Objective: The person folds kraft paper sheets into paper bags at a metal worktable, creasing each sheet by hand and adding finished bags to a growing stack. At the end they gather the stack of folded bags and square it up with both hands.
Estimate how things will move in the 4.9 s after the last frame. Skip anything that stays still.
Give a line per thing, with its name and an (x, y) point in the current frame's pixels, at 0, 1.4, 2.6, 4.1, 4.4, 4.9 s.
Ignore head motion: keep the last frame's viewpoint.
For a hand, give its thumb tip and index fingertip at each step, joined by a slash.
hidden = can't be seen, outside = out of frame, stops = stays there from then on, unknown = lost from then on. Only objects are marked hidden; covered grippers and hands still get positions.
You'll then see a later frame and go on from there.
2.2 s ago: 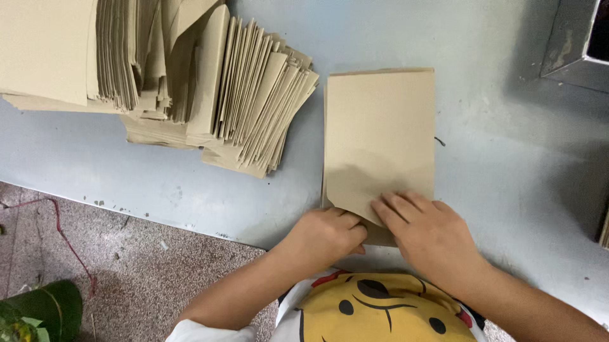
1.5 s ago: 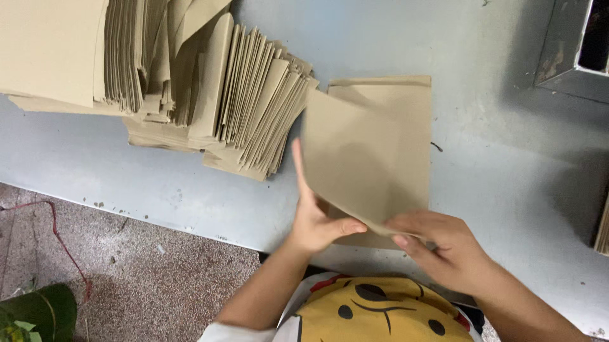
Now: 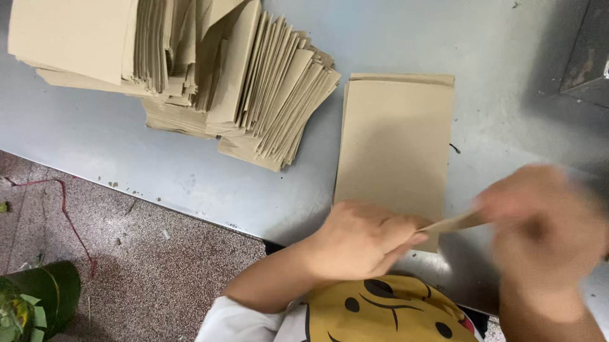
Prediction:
kraft paper sheet: (447, 224) (231, 75) (231, 75) (231, 75) (231, 75) hidden
kraft paper sheet: (394, 152) (394, 152) (386, 168) (471, 221) (388, 119) (244, 72)
left hand: (416, 240)/(419, 226) (363, 252)/(366, 228) (378, 222)/(369, 188) (413, 250)/(420, 232) (313, 198)/(330, 173) (265, 115)/(260, 89)
right hand: (483, 197)/(485, 201) (383, 253)/(383, 227) (409, 232)/(400, 220) (515, 207)/(520, 206) (479, 182)/(490, 174) (394, 257)/(392, 228)

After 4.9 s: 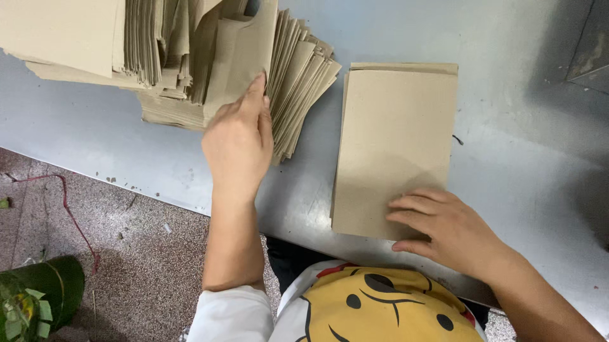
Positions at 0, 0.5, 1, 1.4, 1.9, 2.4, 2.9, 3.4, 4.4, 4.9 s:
kraft paper sheet: (240, 62) (224, 67) (224, 67) (224, 67) (224, 67) hidden hidden hidden hidden hidden
kraft paper sheet: (394, 152) (397, 150) (410, 180) (409, 180) (470, 200) (196, 63) (232, 46) (232, 46) (229, 52) (229, 52)
kraft paper sheet: hidden hidden (398, 142) (398, 142) (398, 142) (398, 142) (398, 142) (393, 154) (414, 193) (432, 218)
left hand: (262, 107)/(257, 79) (352, 192)/(317, 127) (378, 193)/(373, 179) (366, 187)/(361, 182) (424, 244)/(423, 224) (148, 142)/(126, 128) (238, 94)/(233, 82) (264, 106)/(248, 92) (383, 202)/(367, 190) (411, 229)/(415, 221)
right hand: (395, 249)/(393, 220) (442, 215)/(436, 206) (438, 191)/(449, 152) (433, 183)/(430, 173) (534, 205)/(527, 209) (404, 236)/(401, 214) (395, 245)/(392, 226) (424, 216)/(422, 205) (422, 209)/(413, 203) (427, 206)/(438, 193)

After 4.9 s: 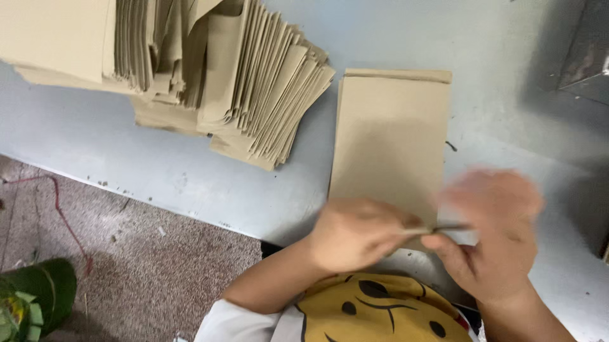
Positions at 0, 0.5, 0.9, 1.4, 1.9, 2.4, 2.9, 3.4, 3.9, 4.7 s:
kraft paper sheet: (423, 231) (396, 196) (252, 65) (226, 52) (236, 63) (221, 65) (221, 65) (221, 65) (221, 65) hidden
kraft paper sheet: (390, 152) (390, 152) (390, 152) (390, 152) (390, 152) (397, 181) (403, 196) (423, 232) (319, 102) (222, 51)
left hand: (405, 236)/(409, 227) (325, 213)/(343, 190) (221, 95)/(210, 59) (247, 89)/(251, 50) (274, 101)/(265, 63) (351, 201)/(279, 133) (380, 201)/(389, 181) (417, 234)/(416, 228) (220, 184)/(209, 161) (274, 128)/(241, 89)
right hand: (421, 214)/(432, 200) (476, 177)/(471, 178) (384, 248)/(391, 226) (390, 244)/(385, 221) (386, 250)/(385, 221) (446, 232)/(437, 221) (428, 201)/(424, 185) (426, 230)/(443, 221) (459, 186)/(468, 168) (398, 240)/(389, 229)

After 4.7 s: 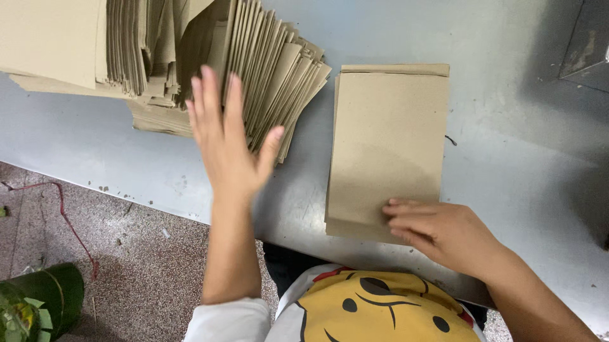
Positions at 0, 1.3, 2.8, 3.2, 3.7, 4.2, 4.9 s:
kraft paper sheet: (388, 152) (442, 215) (214, 84) stops
kraft paper sheet: hidden (390, 146) (403, 205) (432, 177) (407, 181) (395, 142) (388, 152)
left hand: (272, 128)/(237, 90) (418, 233)/(423, 215) (382, 214)/(393, 191) (377, 197)/(359, 162) (347, 193)/(359, 168) (343, 218)/(354, 205) (347, 238)/(343, 226)
right hand: (401, 236)/(391, 226) (487, 209)/(494, 208) (455, 199)/(461, 169) (463, 187)/(464, 179) (402, 220)/(421, 201) (382, 244)/(379, 214) (387, 243)/(378, 214)

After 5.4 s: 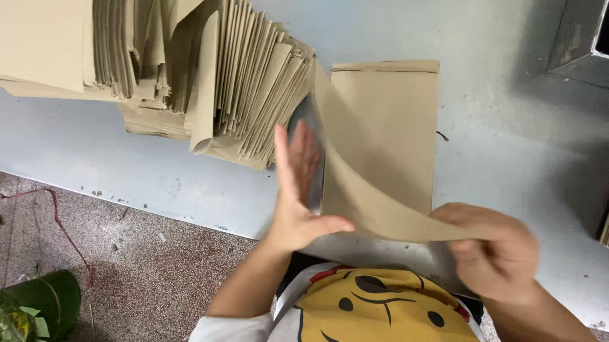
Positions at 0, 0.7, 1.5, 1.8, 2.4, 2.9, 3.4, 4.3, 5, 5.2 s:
kraft paper sheet: (371, 195) (401, 152) (400, 188) (405, 184) (384, 235) (61, 121) (222, 66) (204, 72) stops
kraft paper sheet: (385, 133) (385, 133) (385, 133) (385, 133) (385, 133) (385, 133) (385, 133) (385, 133) (382, 167) (384, 167)
left hand: (354, 226)/(279, 132) (312, 175)/(299, 163) (372, 191)/(375, 175) (371, 191)/(376, 180) (368, 249)/(373, 236) (95, 212)/(74, 190) (257, 129)/(223, 91) (348, 239)/(349, 212) (360, 200)/(345, 171) (364, 209)/(355, 175)
right hand: (449, 234)/(440, 224) (476, 168)/(484, 163) (405, 191)/(405, 172) (419, 199)/(415, 173) (399, 248)/(397, 233) (404, 226)/(404, 214) (384, 247)/(376, 210) (388, 249)/(389, 222) (389, 212)/(387, 200) (384, 212)/(387, 203)

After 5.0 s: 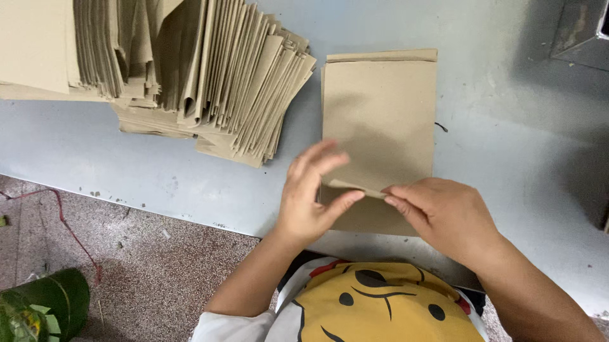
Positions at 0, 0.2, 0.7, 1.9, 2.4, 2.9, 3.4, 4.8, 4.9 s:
kraft paper sheet: (377, 161) (378, 162) (379, 147) (398, 194) (413, 213) (443, 193) (147, 63) (190, 73) (190, 73)
left hand: (359, 194)/(343, 165) (363, 202)/(354, 169) (336, 197)/(336, 196) (383, 205)/(380, 176) (396, 221)/(386, 222) (354, 216)/(352, 175) (167, 100)/(151, 72) (351, 234)/(346, 215) (349, 229)/(349, 217)
right hand: (389, 205)/(387, 193) (384, 205)/(387, 196) (383, 221)/(381, 212) (417, 191)/(421, 160) (423, 217)/(435, 197) (564, 144)/(537, 157) (378, 240)/(375, 208) (385, 235)/(382, 208) (385, 232)/(380, 205)

